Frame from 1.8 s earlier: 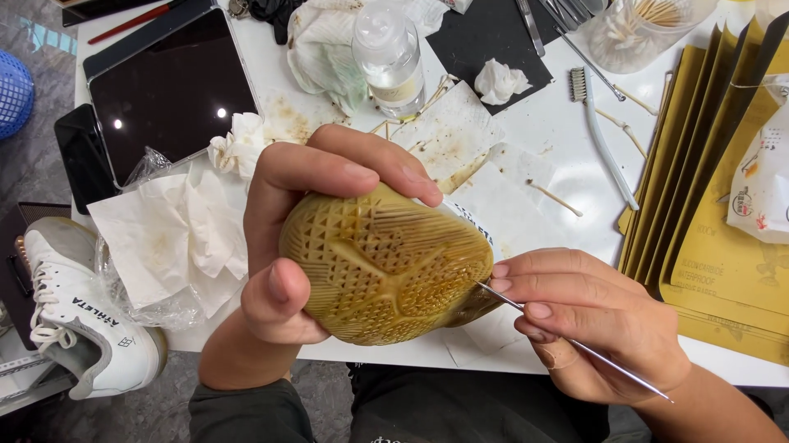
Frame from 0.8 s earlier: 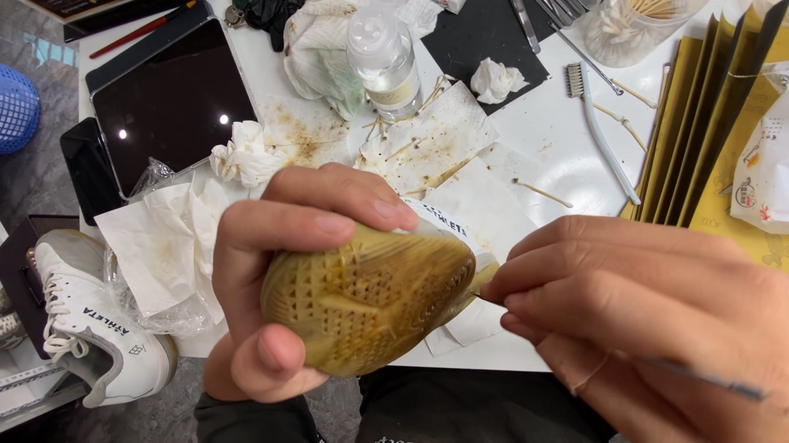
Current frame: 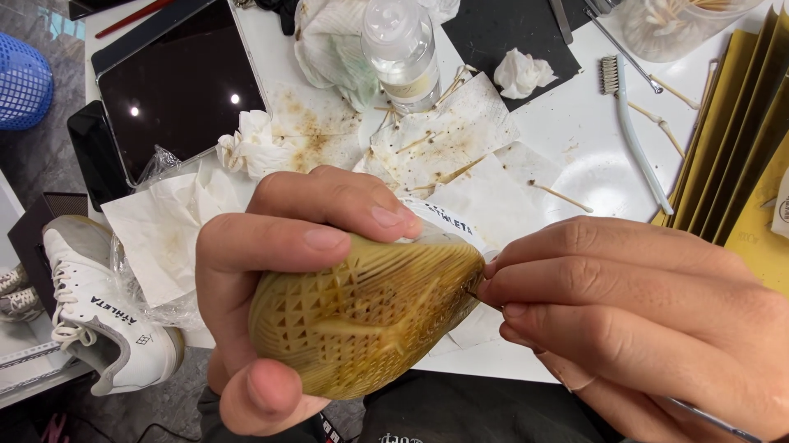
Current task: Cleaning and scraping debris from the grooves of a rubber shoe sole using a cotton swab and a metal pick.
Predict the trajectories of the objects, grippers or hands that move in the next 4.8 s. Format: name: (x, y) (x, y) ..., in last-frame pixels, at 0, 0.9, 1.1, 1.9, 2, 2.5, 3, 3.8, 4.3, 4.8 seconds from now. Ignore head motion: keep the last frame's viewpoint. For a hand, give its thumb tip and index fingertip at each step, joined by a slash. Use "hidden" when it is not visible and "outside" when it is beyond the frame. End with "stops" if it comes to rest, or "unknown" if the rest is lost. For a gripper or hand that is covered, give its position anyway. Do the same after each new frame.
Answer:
white sneaker with gum rubber sole: (367, 308) (369, 314) (364, 311) (365, 312) (364, 313) (366, 312) (372, 312) (369, 289) stops
thin metal pick: (604, 367) (600, 378) (595, 370) (602, 374) (599, 373) (606, 374) (603, 372) (582, 190) (587, 197) (610, 185)
left hand: (254, 372)/(332, 243) (264, 380)/(334, 244) (257, 366)/(331, 237) (257, 369)/(330, 234) (253, 364)/(330, 231) (260, 368)/(335, 232) (267, 362)/(338, 229) (254, 346)/(298, 189) (296, 339)/(320, 188) (265, 340)/(317, 207)
right hand: (508, 343)/(502, 316) (504, 339)/(512, 317) (499, 340)/(504, 317) (507, 331)/(513, 312) (506, 326)/(508, 308) (501, 336)/(508, 314) (516, 321)/(516, 308) (551, 208)/(558, 216) (564, 213)/(548, 207) (585, 197)/(559, 196)

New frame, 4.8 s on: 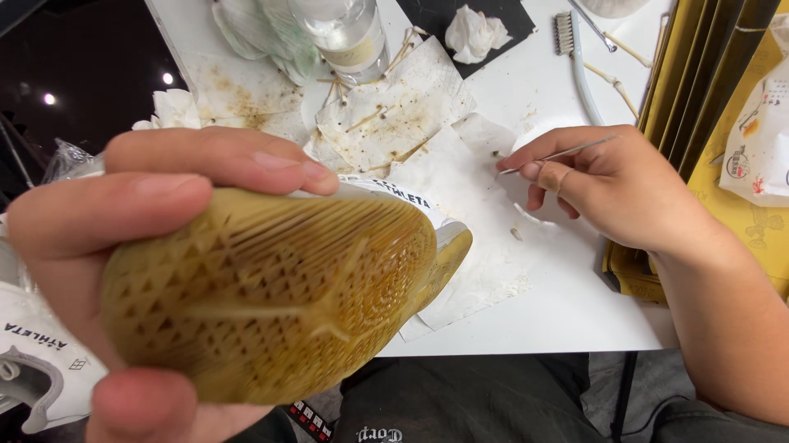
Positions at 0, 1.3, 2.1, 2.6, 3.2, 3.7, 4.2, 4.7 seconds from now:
white sneaker with gum rubber sole: (281, 293) (280, 297) (284, 275) (281, 284) (282, 285) (284, 312) (291, 326) (293, 338)
thin metal pick: (555, 155) (540, 308) (510, 235) (500, 245) (504, 249) (535, 366) (545, 386) (537, 316)
left hand: (116, 400)/(211, 197) (92, 331)/(240, 149) (70, 287)/(213, 133) (66, 311)/(224, 144) (84, 310)/(232, 147) (110, 359)/(252, 163) (133, 373)/(267, 174) (142, 389)/(273, 189)
right hand: (532, 169)/(507, 169) (500, 316)/(485, 299) (510, 244)/(479, 245) (501, 256)/(469, 249) (506, 261)/(474, 258) (480, 367)/(467, 339) (497, 381)/(464, 352) (513, 336)/(481, 327)

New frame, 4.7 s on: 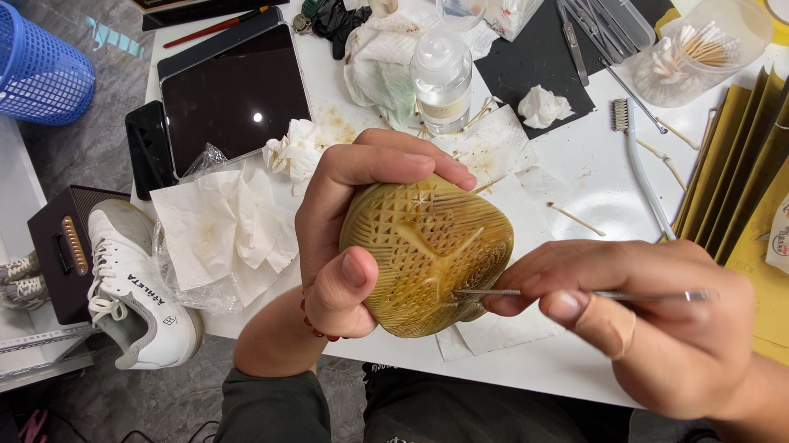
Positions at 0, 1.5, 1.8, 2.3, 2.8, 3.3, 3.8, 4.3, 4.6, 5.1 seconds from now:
thin metal pick: (582, 294) (558, 246) (555, 249) (554, 252) (553, 249) (552, 245) (552, 251) stops
left hand: (360, 251)/(421, 172) (346, 241)/(410, 160) (346, 241)/(410, 159) (347, 244)/(414, 162) (347, 239)/(410, 159) stops
right hand: (562, 307)/(536, 300) (566, 246)/(532, 252) (563, 250)/(529, 251) (563, 253)/(527, 255) (563, 251)/(530, 252) (564, 246)/(529, 250) (560, 253)/(526, 254) (560, 251)/(526, 252) (562, 253)/(528, 254) (559, 256)/(522, 256)

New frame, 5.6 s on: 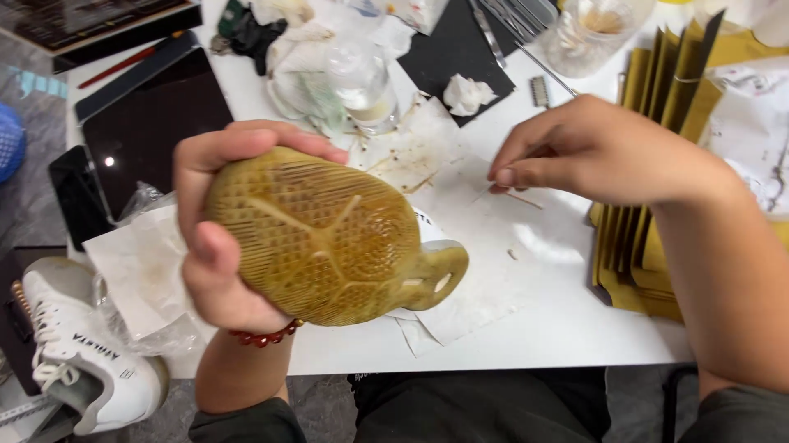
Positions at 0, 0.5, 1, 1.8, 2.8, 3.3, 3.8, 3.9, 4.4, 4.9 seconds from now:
white sneaker with gum rubber sole: (325, 240) (321, 235) (323, 233) (323, 235) (321, 239) (320, 242) (319, 240) (319, 240) (319, 245) (305, 270)
thin metal pick: (505, 176) (494, 138) (491, 147) (477, 153) (478, 155) (480, 153) (472, 160) (474, 161) (479, 149) (527, 280)
left hand: (208, 228)/(269, 156) (189, 232)/(256, 157) (206, 232)/(265, 159) (206, 234)/(268, 163) (206, 240)/(270, 166) (206, 243)/(269, 167) (207, 242)/(270, 168) (205, 242)/(269, 167) (212, 243)/(273, 169) (221, 259)/(286, 175)
right hand: (505, 175)/(489, 174) (483, 147)/(479, 159) (480, 152)/(479, 166) (463, 162)/(470, 165) (462, 160)/(466, 170) (466, 155)/(468, 168) (458, 168)/(465, 172) (460, 164)/(464, 169) (468, 153)/(467, 163) (553, 266)/(542, 246)

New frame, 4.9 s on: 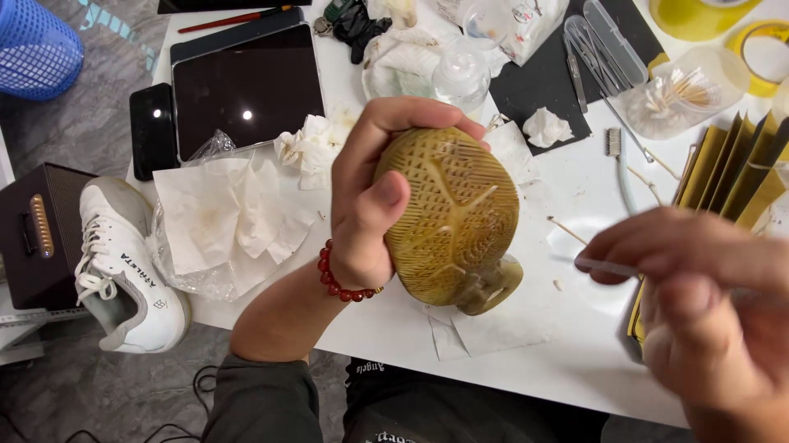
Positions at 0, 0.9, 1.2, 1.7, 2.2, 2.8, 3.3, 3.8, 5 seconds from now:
white sneaker with gum rubber sole: (449, 217) (458, 233) (460, 233) (462, 230) stops
thin metal pick: (641, 273) (577, 320) (570, 328) (563, 316) (570, 292) (553, 304) (555, 276) (569, 291) (559, 278)
left hand: (397, 182)/(444, 131) (410, 208)/(470, 161) (410, 212)/(475, 167) (407, 211)/(474, 156) (402, 204)/(472, 148) (405, 207)/(471, 158) (400, 199)/(463, 152) stops
right hand: (679, 261)/(658, 248) (541, 307)/(547, 293) (532, 315)/(533, 299) (532, 308)/(533, 295) (545, 295)/(541, 282) (526, 302)/(529, 295) (546, 287)/(533, 282) stops

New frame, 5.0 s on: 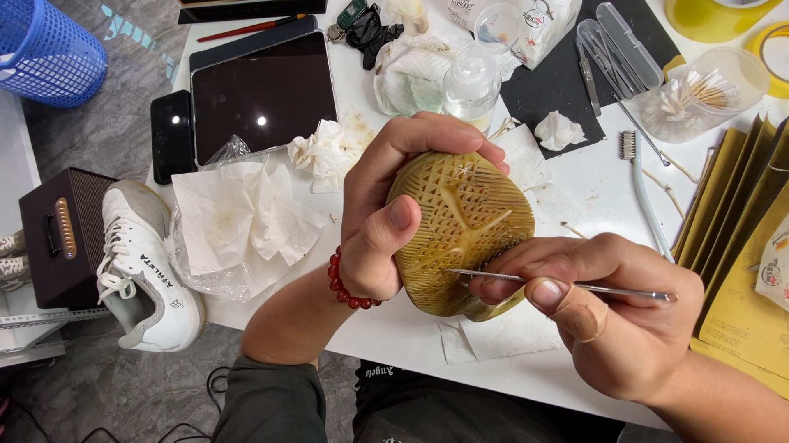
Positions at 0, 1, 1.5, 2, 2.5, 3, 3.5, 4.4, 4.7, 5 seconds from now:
white sneaker with gum rubber sole: (461, 233) (450, 200) (443, 242) (454, 233) (455, 236) (457, 233) (461, 234) (465, 228) (466, 230) (473, 232)
thin metal pick: (562, 284) (433, 243) (506, 262) (513, 350) (508, 347) (504, 344) (498, 343) (502, 342) (504, 335) (502, 335)
left hand: (404, 204)/(465, 156) (428, 231)/(480, 174) (414, 225)/(471, 170) (416, 217)/(441, 150) (418, 220)/(439, 155) (423, 218)/(441, 152) (422, 217)/(438, 152) (411, 210)/(431, 145) (421, 214)/(438, 150) (428, 216)/(442, 151)
right hand: (549, 288)/(538, 290) (450, 308)/(472, 287) (478, 301)/(473, 288) (504, 350)/(532, 341) (481, 355)/(514, 344) (477, 346)/(511, 341) (471, 341)/(508, 340) (477, 330)/(512, 332) stops

